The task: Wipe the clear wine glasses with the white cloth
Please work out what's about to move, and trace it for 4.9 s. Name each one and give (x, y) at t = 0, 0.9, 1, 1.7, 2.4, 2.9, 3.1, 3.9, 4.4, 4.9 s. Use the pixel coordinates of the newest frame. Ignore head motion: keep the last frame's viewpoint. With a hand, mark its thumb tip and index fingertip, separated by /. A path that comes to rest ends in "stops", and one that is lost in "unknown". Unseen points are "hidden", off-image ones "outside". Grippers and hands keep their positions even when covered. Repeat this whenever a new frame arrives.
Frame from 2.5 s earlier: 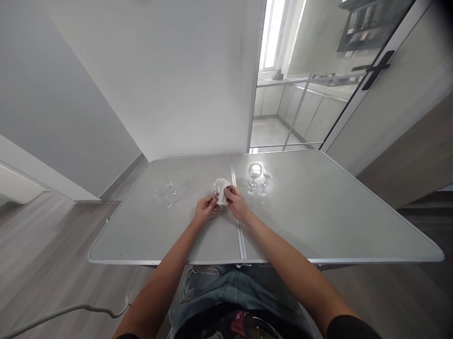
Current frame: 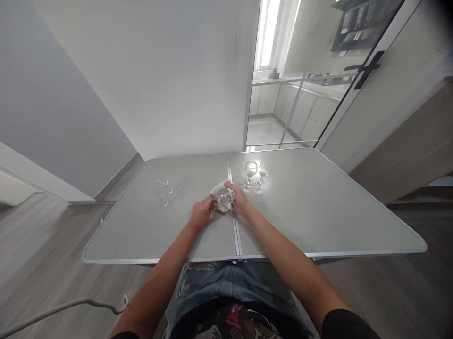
white cloth: (222, 195) (227, 196) (226, 199) (217, 199) (224, 200) (217, 200) (221, 203) (215, 203) (218, 207) (218, 202)
clear wine glass: (222, 201) (220, 198) (219, 198) (218, 197) (216, 196) (216, 204) (218, 206) (211, 202) (207, 196) (204, 194)
left hand: (215, 205)/(216, 203) (215, 205)/(216, 205) (215, 205)/(215, 206) (212, 207)/(213, 207) (211, 201)/(211, 206) (214, 207)/(216, 209) (216, 209)/(217, 211) (215, 203)/(216, 203) (206, 197)/(207, 187) (206, 197)/(202, 186)
right hand: (225, 182)/(223, 190) (225, 184)/(219, 186) (226, 182)/(218, 187) (214, 202)/(208, 197) (230, 184)/(222, 189) (216, 205)/(212, 201) (217, 202)/(218, 203) (214, 203)/(214, 203) stops

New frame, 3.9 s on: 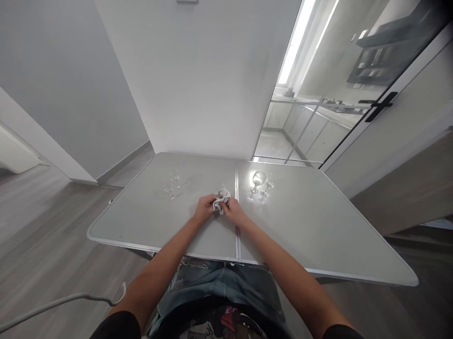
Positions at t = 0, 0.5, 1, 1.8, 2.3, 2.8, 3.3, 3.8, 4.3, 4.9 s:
white cloth: (222, 202) (224, 206) (224, 202) (224, 209) (226, 211) (228, 214) (229, 213) (227, 209) (223, 200) (221, 201)
clear wine glass: (217, 201) (215, 194) (213, 191) (214, 193) (215, 193) (216, 194) (217, 194) (215, 193) (214, 192) (211, 190)
left hand: (221, 203)/(222, 202) (216, 195)/(217, 186) (215, 194)/(212, 184) (214, 195)/(213, 184) (213, 194)/(214, 184) (214, 194)/(214, 185) (214, 193)/(214, 185) (214, 194)/(213, 184) (215, 194)/(212, 183) (211, 192)/(209, 181)

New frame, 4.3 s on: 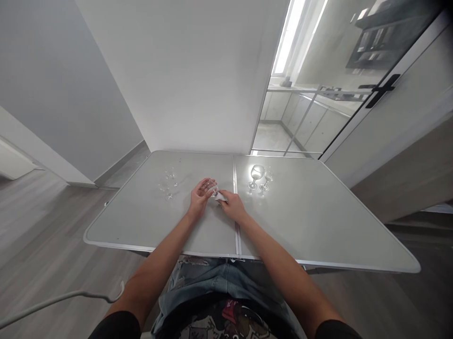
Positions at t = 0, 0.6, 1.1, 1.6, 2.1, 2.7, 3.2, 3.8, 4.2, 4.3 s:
white cloth: (220, 197) (218, 198) (222, 203) (232, 198) (231, 197) (231, 201) (233, 198) (232, 191) stops
left hand: (211, 191)/(208, 180) (207, 190)/(205, 179) (211, 193)/(207, 180) (220, 203)/(215, 187) (221, 203)/(215, 188) (217, 199)/(214, 184) (214, 194)/(208, 181) (204, 188)/(198, 180) (217, 195)/(211, 183) (217, 196)/(211, 184)
right hand: (219, 200)/(216, 196) (219, 202)/(215, 193) (223, 191)/(222, 193) (232, 187)/(232, 192) (230, 191)/(229, 190) (228, 193)/(229, 195) (236, 188)/(236, 186) (235, 187)/(235, 183) (239, 183)/(234, 180) (240, 183)/(235, 179)

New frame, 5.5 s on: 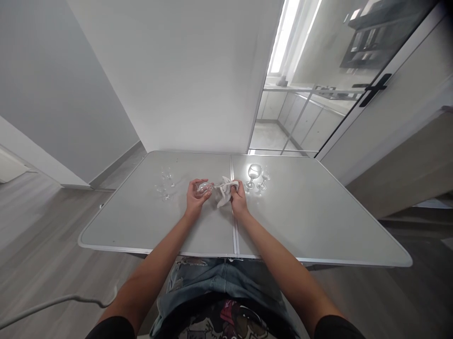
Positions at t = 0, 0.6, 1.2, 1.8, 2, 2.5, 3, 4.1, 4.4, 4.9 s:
white cloth: (226, 192) (224, 194) (226, 193) (224, 195) (225, 193) (224, 194) (231, 201) (244, 198) (298, 204) (284, 196)
clear wine glass: (207, 188) (205, 187) (208, 189) (204, 187) (208, 189) (207, 188) (212, 186) (247, 186) (304, 188) (283, 181)
left hand: (210, 193)/(202, 182) (210, 191)/(201, 181) (212, 192)/(203, 182) (209, 190)/(200, 181) (211, 191)/(202, 182) (210, 191)/(202, 181) (210, 190)/(198, 182) (210, 192)/(211, 195) (218, 194)/(210, 206) (218, 193)/(211, 207)
right hand: (232, 185)/(232, 185) (233, 184)/(232, 188) (235, 184)/(233, 187) (232, 185)/(231, 188) (234, 184)/(232, 187) (233, 185)/(232, 187) (231, 196)/(227, 193) (243, 192)/(240, 192) (293, 183)/(291, 187) (278, 182)/(277, 185)

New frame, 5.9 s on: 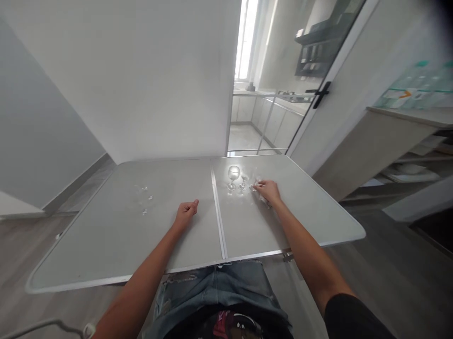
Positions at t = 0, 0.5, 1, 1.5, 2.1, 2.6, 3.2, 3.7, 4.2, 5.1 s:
white cloth: (263, 197) (211, 207) (200, 206) (203, 200) (219, 206) (216, 203) (217, 203) (213, 203) (207, 208) (214, 198)
clear wine glass: (139, 203) (139, 203) (139, 203) (139, 203) (139, 203) (139, 203) (139, 203) (139, 203) (139, 203) (178, 200)
left hand: (198, 200)/(192, 215) (204, 211)/(208, 204) (193, 201)/(196, 201) (193, 203)/(192, 197) (192, 197)/(189, 198) (198, 204)/(194, 196) (203, 208)/(199, 196) (192, 197)/(193, 206) (187, 200)/(185, 202) (186, 206)/(177, 194)
right hand: (257, 187)/(259, 185) (216, 192)/(212, 190) (209, 192)/(201, 196) (217, 186)/(215, 185) (234, 198)/(231, 184) (233, 194)/(228, 184) (231, 199)/(230, 188) (231, 192)/(233, 193) (218, 196)/(215, 197) (219, 194)/(221, 198)

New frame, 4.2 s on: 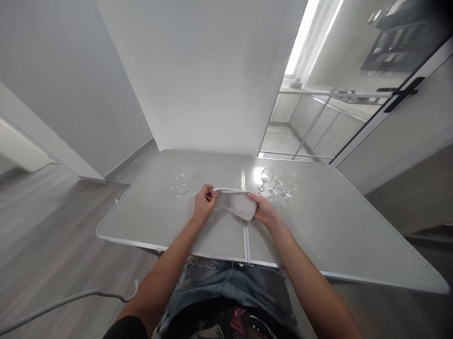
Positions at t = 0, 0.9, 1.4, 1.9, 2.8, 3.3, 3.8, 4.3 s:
white cloth: (236, 203) (244, 195) (238, 201) stops
clear wine glass: (175, 189) (210, 190) (231, 202) stops
left hand: (218, 192)/(216, 193) (216, 197)/(209, 184) (230, 210)/(228, 197) (230, 210)/(226, 197) (228, 207)/(227, 195) (230, 211)/(227, 198) stops
right hand: (249, 194)/(245, 194) (250, 193)/(251, 197) (240, 205)/(239, 196) (240, 211)/(235, 199) (242, 210)/(235, 193) (243, 212)/(236, 191) (244, 211)/(239, 187) (242, 209)/(237, 188)

